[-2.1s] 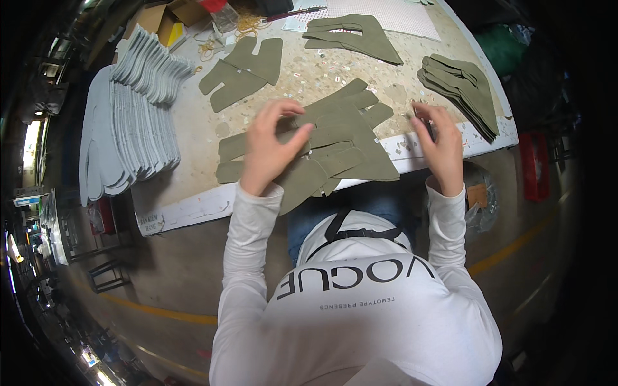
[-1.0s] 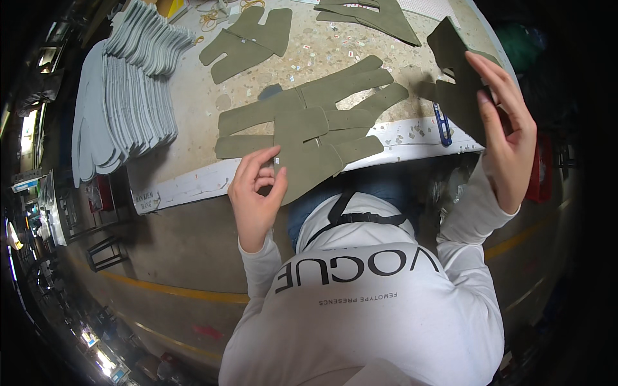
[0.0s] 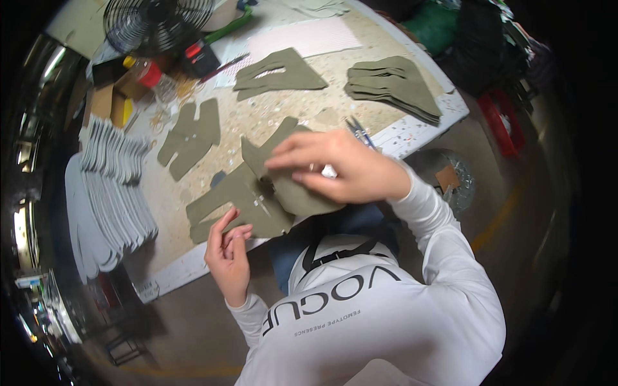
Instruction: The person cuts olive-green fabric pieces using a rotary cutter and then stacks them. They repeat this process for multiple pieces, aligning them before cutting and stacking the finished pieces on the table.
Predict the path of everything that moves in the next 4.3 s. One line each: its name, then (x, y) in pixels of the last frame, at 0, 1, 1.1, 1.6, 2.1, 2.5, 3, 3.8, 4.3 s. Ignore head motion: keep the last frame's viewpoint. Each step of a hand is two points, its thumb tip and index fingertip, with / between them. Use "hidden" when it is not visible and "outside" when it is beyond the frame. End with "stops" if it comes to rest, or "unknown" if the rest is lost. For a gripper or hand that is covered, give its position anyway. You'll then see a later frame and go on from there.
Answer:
layered olive fabric pieces: (299, 174) (282, 75) stops
long forked olive fabric piece: (237, 201) (237, 201) (237, 201) (235, 205) (238, 208) (206, 218) stops
long forked olive fabric piece: (287, 135) (287, 135) (287, 135) (261, 184) (267, 182) (271, 188) stops
short notched olive fabric piece: (181, 152) (181, 152) (181, 152) (181, 152) (181, 152) (181, 152) (181, 152) (171, 154) (165, 167)
short notched olive fabric piece: (202, 124) (202, 124) (202, 124) (202, 124) (202, 124) (202, 124) (202, 124) (200, 121) (210, 86)
left hand: (237, 231)/(229, 209) (239, 234)/(237, 224) (251, 237)/(247, 227) (271, 234)/(270, 226) (280, 242)/(279, 234) (287, 223)/(271, 194) (186, 173)/(178, 164) (158, 158)/(156, 159) (151, 177)/(148, 175)
right hand: (303, 176)/(276, 165) (335, 171)/(322, 157) (316, 202)/(298, 189) (297, 211)/(288, 207) (303, 228)/(290, 220) (292, 210)/(273, 186) (231, 141)/(226, 129) (219, 134)/(217, 129) (221, 72)/(218, 66)

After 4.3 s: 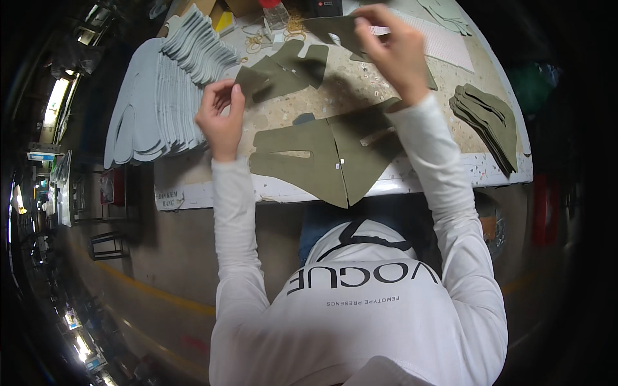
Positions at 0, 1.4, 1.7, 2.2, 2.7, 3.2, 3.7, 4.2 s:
long forked olive fabric piece: (311, 157) (311, 157) (311, 157) (311, 157) (311, 157) (311, 157) (286, 164) (285, 163)
long forked olive fabric piece: (362, 147) (362, 147) (362, 147) (362, 147) (362, 147) (388, 132) (368, 134) (359, 141)
short notched olive fabric piece: (253, 84) (311, 158) (313, 159) (313, 159) (313, 159) (313, 148) (269, 166) (269, 167)
short notched olive fabric piece: (343, 31) (362, 153) (424, 155) (362, 147) (361, 151) (366, 155) (349, 153) (325, 169)
left hand: (236, 87)/(232, 84) (325, 203)/(337, 192) (325, 203)/(338, 191) (315, 194)/(320, 185) (299, 181)/(309, 176) (350, 161)/(342, 140) (253, 182)/(254, 148) (256, 181)/(250, 153)
right hand: (361, 25)/(359, 19) (380, 195)/(374, 182) (448, 124)/(443, 113) (368, 189)/(359, 176) (363, 205)/(356, 191) (368, 200)/(365, 190) (374, 169)/(366, 149) (341, 181)/(331, 151)

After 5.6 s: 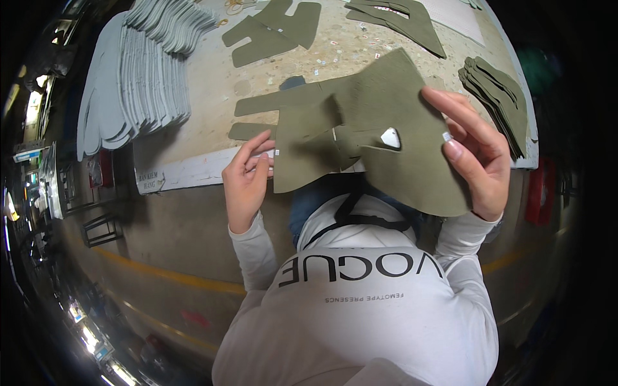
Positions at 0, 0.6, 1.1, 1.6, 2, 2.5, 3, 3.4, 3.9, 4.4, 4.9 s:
long forked olive fabric piece: (319, 138) (316, 142) (336, 138) (336, 124) (358, 79) hidden hidden hidden hidden hidden hidden
long forked olive fabric piece: (386, 135) (362, 134) (397, 131) (354, 122) (367, 79) (387, 17) (385, 16) (385, 15) (390, 16) stops
short notched olive fabric piece: (304, 143) (304, 143) (324, 145) (331, 120) (357, 77) hidden hidden hidden hidden hidden hidden
short notched olive fabric piece: (413, 135) (377, 133) (408, 133) (356, 122) (375, 80) (407, 21) (407, 21) (407, 19) (413, 20) stops
left hand: (264, 157)/(265, 134) (279, 158)/(279, 131) (314, 156)/(317, 121) (343, 157)/(335, 111) (280, 141)/(275, 115) (283, 149)/(281, 129) (288, 152)/(291, 132) (302, 154)/(305, 135) (326, 173)/(329, 156) (294, 136)/(294, 124) (275, 49)/(269, 40)
right hand: (446, 149)/(425, 96) (399, 139)/(385, 112) (416, 131)/(403, 96) (358, 148)/(347, 110) (380, 62)/(347, 38) (419, 22)/(414, 10) (412, 33)/(434, 35) (419, 31)/(436, 37) (377, 161)/(367, 129) (336, 159)/(328, 115) (302, 50)/(303, 34)

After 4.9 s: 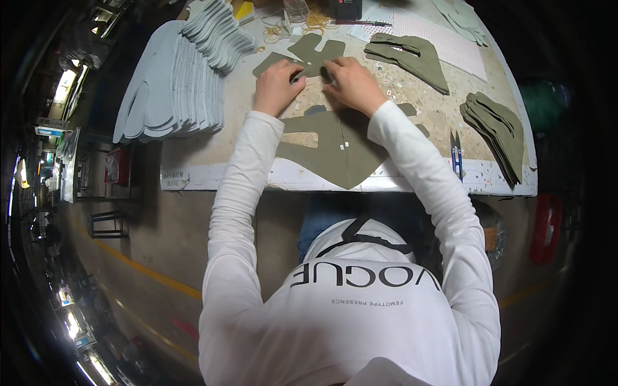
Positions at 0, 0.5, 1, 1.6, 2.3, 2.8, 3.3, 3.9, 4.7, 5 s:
blue thread snips: (457, 156) (457, 156) (457, 156) (457, 156) (455, 152) (435, 152) (403, 136) (429, 146) (472, 152) (472, 152)
long forked olive fabric piece: (365, 140) (365, 140) (365, 140) (365, 140) (365, 140) (387, 129) (380, 124) (393, 136) (394, 129) (385, 154)
short notched olive fabric piece: (280, 68) (254, 122) (267, 143) (322, 139) (335, 148) (335, 148) (335, 148) (335, 148) (335, 148) (319, 135)
short notched olive fabric piece: (320, 56) (430, 111) (454, 136) (372, 133) (370, 145) (370, 145) (370, 145) (370, 145) (365, 134) (365, 153)
left hand: (303, 80)/(299, 71) (231, 117)/(228, 111) (242, 137)/(240, 128) (314, 177)/(321, 161) (350, 123)/(358, 110) (386, 115)/(384, 103) (388, 111)/(390, 103) (358, 87)/(363, 71) (316, 144)/(324, 137) (356, 166)/(364, 138)
right hand: (326, 83)/(328, 69) (441, 92)/(440, 81) (480, 115)/(476, 102) (372, 177)/(362, 158) (439, 155)/(451, 135) (433, 150)/(434, 149) (402, 129)/(403, 133) (437, 137)/(434, 136) (371, 168)/(366, 144) (365, 192)/(364, 178)

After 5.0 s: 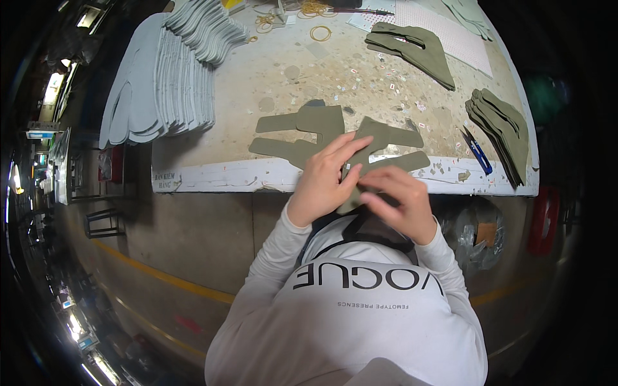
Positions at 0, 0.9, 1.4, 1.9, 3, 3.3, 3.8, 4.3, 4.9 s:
long forked olive fabric piece: (290, 135) (338, 148) (374, 154) (366, 153) (436, 164) (376, 158) (370, 158) (359, 159) (347, 157)
long forked olive fabric piece: (388, 152) (379, 144) (409, 158) (408, 157) (406, 160) (406, 160) (406, 160) (410, 164) (418, 152)
short notched olive fabric piece: (320, 135) (324, 151) (354, 154) (349, 154) (413, 156) (359, 155) (352, 154) (342, 156) (333, 158)
short notched olive fabric piece: (369, 154) (396, 147) (426, 159) (423, 157) (416, 160) (416, 160) (416, 160) (421, 166) (427, 154)
left hand: (358, 166)/(367, 137) (305, 169)/(306, 136) (333, 166)/(332, 139) (337, 155)/(324, 149) (367, 175)/(386, 129) (333, 165)/(343, 133) (329, 169)/(337, 136) (320, 170)/(329, 138) (306, 169)/(312, 151)
right hand: (367, 194)/(367, 179) (409, 163)/(399, 128) (439, 166)/(437, 138) (434, 166)/(428, 139) (450, 172)/(451, 153) (445, 170)/(445, 150) (440, 162)/(439, 136) (425, 173)/(421, 143) (451, 171)/(441, 120)

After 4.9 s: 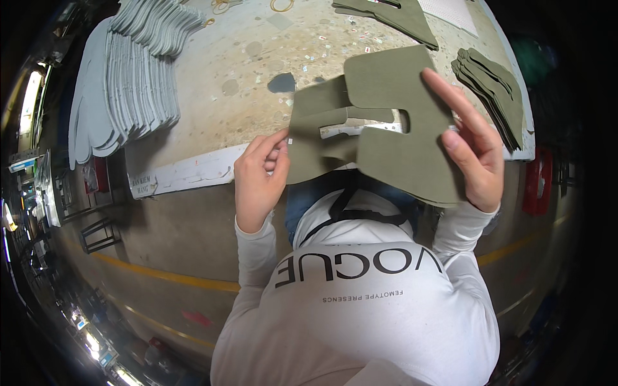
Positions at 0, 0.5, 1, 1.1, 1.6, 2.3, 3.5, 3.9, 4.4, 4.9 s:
long forked olive fabric piece: (323, 132) (320, 133) (323, 143) (324, 144) (322, 142) (378, 150) (342, 130) stops
long forked olive fabric piece: (404, 122) (374, 129) (377, 126) (378, 126) (377, 127) (404, 118) (409, 116) stops
short notched olive fabric piece: (309, 135) (309, 136) (312, 146) (313, 146) (311, 145) (376, 148) (335, 129) stops
short notched olive fabric piece: (415, 124) (388, 129) (392, 123) (393, 123) (391, 124) (416, 117) (425, 117) stops
left hand: (282, 150)/(285, 130) (291, 154)/(295, 124) (301, 165)/(306, 133) (301, 166)/(307, 133) (303, 165)/(306, 130) (334, 174)/(357, 109) (318, 150)/(321, 108) (318, 150)/(321, 108) (325, 154)/(325, 114) (321, 155)/(322, 115)
right hand: (445, 141)/(429, 83) (406, 140)/(393, 109) (414, 135)/(406, 113) (413, 135)/(407, 112) (397, 138)/(403, 101) (431, 124)/(428, 105) (467, 129)/(470, 118) (405, 112)/(412, 105) (425, 97)/(434, 88) (425, 118)/(419, 91)

